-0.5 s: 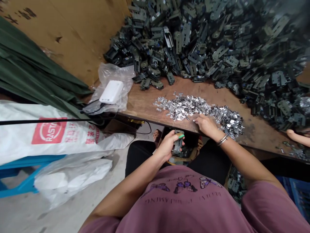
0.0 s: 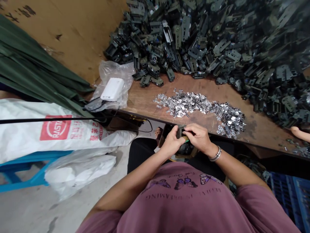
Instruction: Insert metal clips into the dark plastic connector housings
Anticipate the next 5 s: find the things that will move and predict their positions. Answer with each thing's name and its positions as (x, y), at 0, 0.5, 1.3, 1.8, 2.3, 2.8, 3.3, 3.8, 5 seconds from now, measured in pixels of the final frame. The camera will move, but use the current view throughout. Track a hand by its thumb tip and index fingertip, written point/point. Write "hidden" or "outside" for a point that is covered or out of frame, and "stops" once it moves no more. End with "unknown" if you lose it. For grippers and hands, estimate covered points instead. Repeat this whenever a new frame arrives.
dark plastic connector housing: (181, 135) (181, 136) (167, 144) (164, 150) hidden hidden hidden hidden hidden
left hand: (187, 138)/(185, 131) (186, 142)/(181, 137) (166, 126)/(170, 134) (170, 139)/(166, 144) (173, 143)/(172, 137) (156, 105)/(148, 100) (157, 102)/(153, 100) (157, 103)/(155, 101) (155, 103)/(154, 102)
right hand: (185, 131)/(183, 133) (186, 135)/(181, 136) (188, 142)/(184, 142) (196, 140)/(193, 138) (194, 142)/(192, 141) (179, 121)/(177, 111) (169, 93)/(171, 88) (181, 91)/(184, 87) (167, 82)/(168, 71)

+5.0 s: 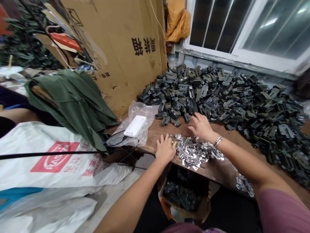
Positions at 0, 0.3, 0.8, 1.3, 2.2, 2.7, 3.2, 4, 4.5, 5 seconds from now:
right hand: (189, 127)/(191, 118) (161, 116)/(160, 103) (169, 111)/(168, 104) (183, 117)/(180, 111) (173, 120)/(175, 117) (146, 101)/(139, 91) (156, 97)/(156, 94) (182, 106)/(182, 103) (190, 119)/(191, 115) (205, 138)/(199, 129)

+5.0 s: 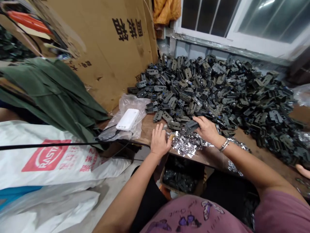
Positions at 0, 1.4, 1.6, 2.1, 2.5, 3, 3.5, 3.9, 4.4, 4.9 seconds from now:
dark plastic connector housing: (192, 126) (205, 168) (206, 168) (206, 175) (204, 179) (201, 177) (200, 182) (192, 175) (194, 174) (200, 170)
small silver metal clip: hidden hidden hidden hidden hidden hidden hidden hidden (207, 156) (204, 167)
left hand: (172, 136)/(167, 131) (215, 177)/(208, 169) (215, 176)/(207, 167) (214, 184)/(209, 171) (213, 189)/(207, 176) (209, 187)/(202, 174) (205, 196)/(201, 176) (198, 172)/(196, 168) (201, 169)/(197, 168) (205, 176)/(201, 168)
right hand: (199, 127)/(193, 119) (219, 160)/(219, 161) (219, 164)/(220, 167) (221, 176)/(216, 178) (218, 181)/(212, 180) (218, 177)/(213, 171) (208, 180)/(203, 168) (200, 155)/(199, 155) (209, 156)/(210, 154) (205, 168)/(206, 168)

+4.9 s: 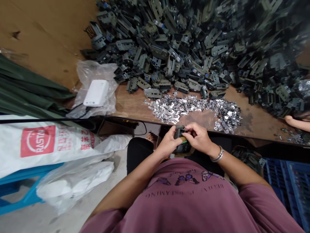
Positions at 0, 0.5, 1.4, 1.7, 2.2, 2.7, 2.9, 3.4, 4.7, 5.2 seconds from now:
dark plastic connector housing: (180, 135) (179, 137) (166, 146) (169, 156) hidden hidden hidden hidden hidden hidden
dark plastic connector housing: (204, 91) (204, 91) (204, 91) (204, 91) (206, 89) (193, 139) (191, 137) (192, 131) (194, 144) (192, 140)
left hand: (185, 139)/(182, 132) (182, 143)/(178, 138) (163, 130)/(170, 136) (181, 141)/(176, 146) (191, 139)/(186, 140) (194, 145)/(188, 141) (196, 145)/(190, 137) (197, 136)/(190, 130) (200, 150)/(194, 141) (198, 146)/(191, 137)
right hand: (185, 132)/(185, 132) (184, 137)/(179, 138) (192, 141)/(189, 142) (206, 119)/(205, 118) (206, 94)/(208, 88) (200, 142)/(195, 135) (216, 118)/(212, 117) (206, 124)/(206, 127) (205, 144)/(200, 144) (203, 137)/(200, 135)

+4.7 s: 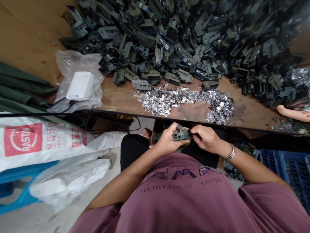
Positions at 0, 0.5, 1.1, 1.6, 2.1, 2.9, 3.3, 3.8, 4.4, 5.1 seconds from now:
dark plastic connector housing: (182, 135) (180, 130) (178, 127) (167, 128) (170, 131) (164, 127) (160, 132) (146, 141) hidden hidden
dark plastic connector housing: (210, 85) (210, 85) (210, 85) (210, 85) (210, 85) (210, 85) (210, 85) (210, 85) (210, 85) (186, 116)
left hand: (189, 141)/(184, 133) (188, 137)/(181, 129) (181, 129)/(182, 127) (176, 124)/(175, 123) (177, 126)/(175, 125) (177, 133)/(174, 126) (180, 135)/(170, 133) (152, 122)/(161, 131) (173, 128)/(171, 134) (192, 128)/(188, 114)
right hand: (194, 135)/(190, 135) (192, 128)/(190, 126) (186, 123)/(181, 121) (198, 108)/(196, 109) (188, 104)/(189, 106) (178, 125)/(174, 126) (180, 131)/(175, 127) (182, 134)/(179, 134) (214, 92)/(213, 86) (196, 113)/(189, 112)

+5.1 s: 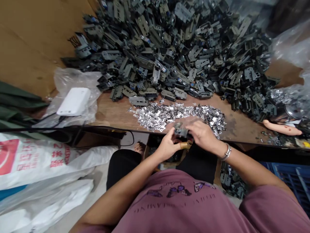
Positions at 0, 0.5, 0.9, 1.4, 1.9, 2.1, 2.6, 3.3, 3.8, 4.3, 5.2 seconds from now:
dark plastic connector housing: (181, 132) (171, 140) (177, 145) (174, 150) (174, 148) (173, 149) (172, 149) (174, 148) (171, 150) (170, 145) (170, 146)
small silver metal clip: hidden hidden hidden hidden hidden hidden hidden hidden (193, 119) (179, 130) hidden
left hand: (188, 145)/(184, 130) (180, 143)/(173, 139) (184, 152)/(180, 142) (181, 156)/(177, 146) (179, 153)/(175, 144) (177, 156)/(174, 146) (179, 144)/(178, 141) (180, 142)/(178, 141) (177, 142)/(175, 141) (175, 143)/(175, 135) (175, 152)/(169, 147)
right hand: (191, 129)/(184, 128) (189, 129)/(189, 131) (187, 143)/(185, 146) (186, 150)/(181, 151) (183, 143)/(181, 142) (182, 144)/(179, 142) (185, 126)/(183, 126) (188, 123)/(188, 122) (194, 120)/(194, 122) (179, 133)/(181, 133) (176, 146)/(169, 146)

